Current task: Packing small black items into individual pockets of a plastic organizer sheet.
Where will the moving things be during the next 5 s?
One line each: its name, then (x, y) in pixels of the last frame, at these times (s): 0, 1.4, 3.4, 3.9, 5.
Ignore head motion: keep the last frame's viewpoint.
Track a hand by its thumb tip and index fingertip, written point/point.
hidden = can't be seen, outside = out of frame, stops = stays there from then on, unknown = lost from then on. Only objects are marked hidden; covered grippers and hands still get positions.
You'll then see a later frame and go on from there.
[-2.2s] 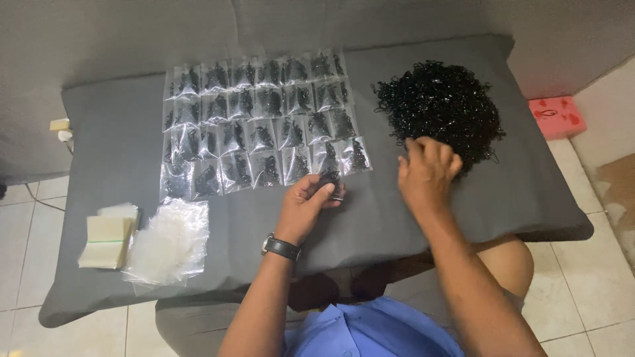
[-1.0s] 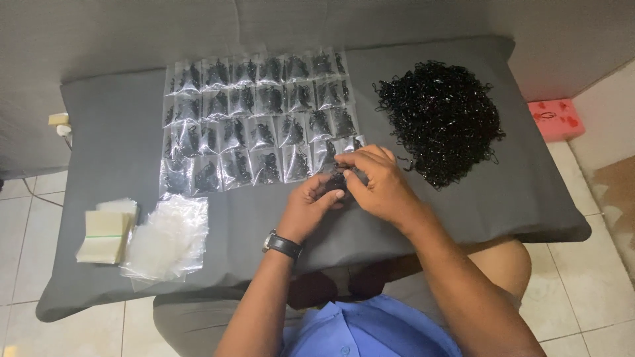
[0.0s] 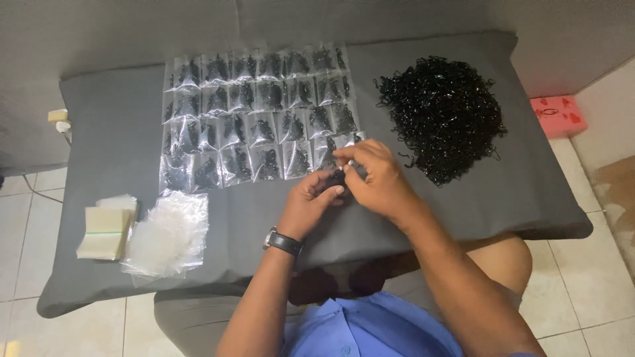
small clear plastic bag: (334, 179) (332, 181) (292, 167) (212, 132) (210, 133)
left hand: (343, 187)/(340, 173) (342, 190)/(341, 174) (290, 171)/(288, 160) (216, 136)/(189, 119) (264, 201)/(247, 179)
right hand: (350, 165)/(334, 156) (337, 179)/(337, 178) (387, 256)/(346, 266) (373, 211)/(380, 185) (374, 211)/(378, 188)

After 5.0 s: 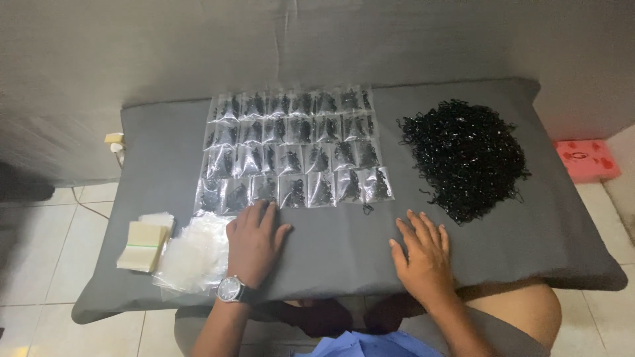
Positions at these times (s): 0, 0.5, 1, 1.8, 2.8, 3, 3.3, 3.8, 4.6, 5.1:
small clear plastic bag: hidden hidden hidden hidden (198, 254) (197, 253) (197, 250) (306, 241) (356, 243) (350, 241)
left hand: (288, 227)/(274, 205) (276, 245)/(267, 228) (216, 269)/(211, 254) (210, 277)/(201, 260) (192, 274)/(187, 262) (192, 270)/(188, 260) (185, 265)/(179, 254) (302, 236)/(302, 232) (349, 243)/(347, 245) (355, 250)/(350, 228)
right hand: (394, 244)/(398, 222) (412, 215)/(416, 197) (381, 242)/(373, 228) (396, 227)/(401, 208) (352, 235)/(346, 214) (361, 229)/(367, 202) (363, 230)/(371, 203) (325, 247)/(326, 227) (366, 237)/(372, 229) (366, 236)/(365, 240)

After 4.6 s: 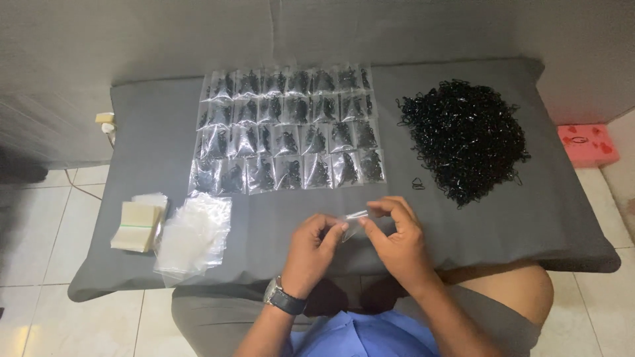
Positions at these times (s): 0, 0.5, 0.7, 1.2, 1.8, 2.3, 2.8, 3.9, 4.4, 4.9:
small clear plastic bag: (352, 223) (347, 221) (348, 220) (370, 215) (348, 199) (354, 196) (356, 197) (358, 185) stops
left hand: (346, 223)/(344, 225) (351, 230)/(347, 208) (353, 239)/(347, 201) (369, 233)/(369, 194) (359, 209)/(348, 186) (359, 211)/(344, 187) (359, 213)/(346, 187) (367, 197)/(354, 172) stops
right hand: (363, 217)/(369, 209) (363, 216)/(362, 221) (361, 227)/(350, 224) (369, 219)/(361, 212) (441, 172)/(453, 159) (405, 181)/(406, 176) (379, 191)/(373, 191) (377, 179)/(374, 178) (377, 180)/(373, 180) (435, 161)/(447, 145)

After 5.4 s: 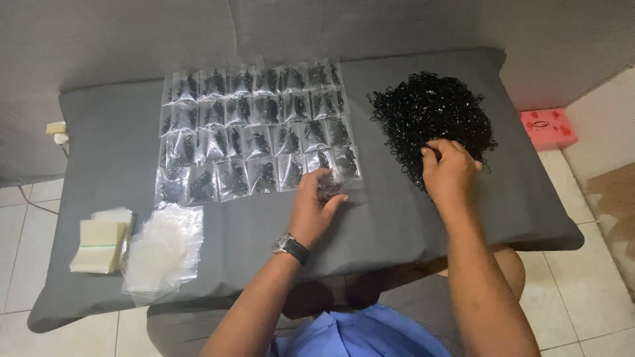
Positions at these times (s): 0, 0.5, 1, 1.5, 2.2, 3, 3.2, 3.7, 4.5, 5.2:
small clear plastic bag: (330, 184) (330, 185) (332, 187) (334, 187) (338, 186) (333, 187) (333, 187) (336, 185) (330, 182) (344, 191)
left hand: (346, 197)/(328, 171) (347, 197)/(329, 172) (346, 198)/(331, 172) (347, 201)/(331, 173) (349, 203)/(332, 172) (347, 199)/(329, 172) (347, 200)/(329, 172) (346, 200)/(329, 172) (342, 195)/(336, 186) (345, 201)/(341, 189)
right hand: (427, 150)/(430, 146) (421, 157)/(420, 152) (354, 176)/(348, 173) (352, 178)/(347, 174) (355, 175)/(346, 163) (414, 160)/(417, 153) (409, 156)/(410, 153) (353, 172)/(347, 171) (405, 165)/(412, 152) (376, 168)/(377, 159)

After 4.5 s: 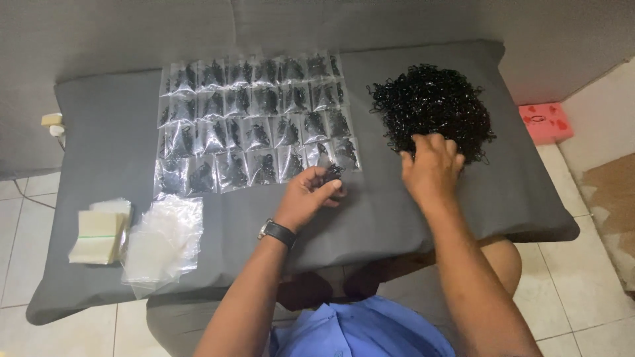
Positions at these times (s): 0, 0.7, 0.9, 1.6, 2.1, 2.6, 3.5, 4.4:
small clear plastic bag: (330, 174) (344, 183) (345, 182) (342, 178) (334, 180) (343, 181) (341, 183) (333, 180)
left hand: (342, 186)/(336, 178) (345, 192)/(341, 181) (345, 193)/(342, 180) (344, 192)/(343, 177) (343, 192)/(337, 172) (345, 196)/(338, 173) (346, 200)/(343, 176) (342, 192)/(335, 175)
right hand: (405, 157)/(411, 145) (376, 159)/(377, 150) (353, 168)/(353, 161) (352, 163)/(344, 162) (373, 165)/(365, 151) (408, 160)/(402, 155) (357, 168)/(344, 159) (406, 157)/(409, 143)

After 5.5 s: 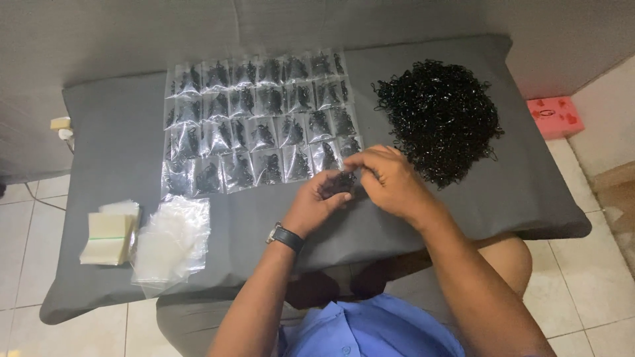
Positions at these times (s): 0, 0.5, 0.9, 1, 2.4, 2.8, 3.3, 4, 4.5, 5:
small clear plastic bag: (338, 183) (332, 178) (334, 178) (337, 177) (344, 186) (348, 190) (342, 184) (240, 134) (249, 128) (249, 128)
left hand: (351, 197)/(347, 176) (337, 179)/(337, 175) (338, 178)/(339, 177) (343, 182)/(340, 177) (355, 196)/(351, 191) (355, 197)/(352, 190) (342, 179)/(344, 179) (247, 131)/(229, 124) (294, 158)/(285, 135) (296, 161)/(284, 134)
right hand: (367, 168)/(347, 164) (389, 173)/(390, 158) (400, 170)/(405, 153) (410, 164)/(406, 155) (361, 173)/(347, 170) (365, 179)/(347, 175) (362, 215)/(361, 209) (397, 186)/(397, 175) stops

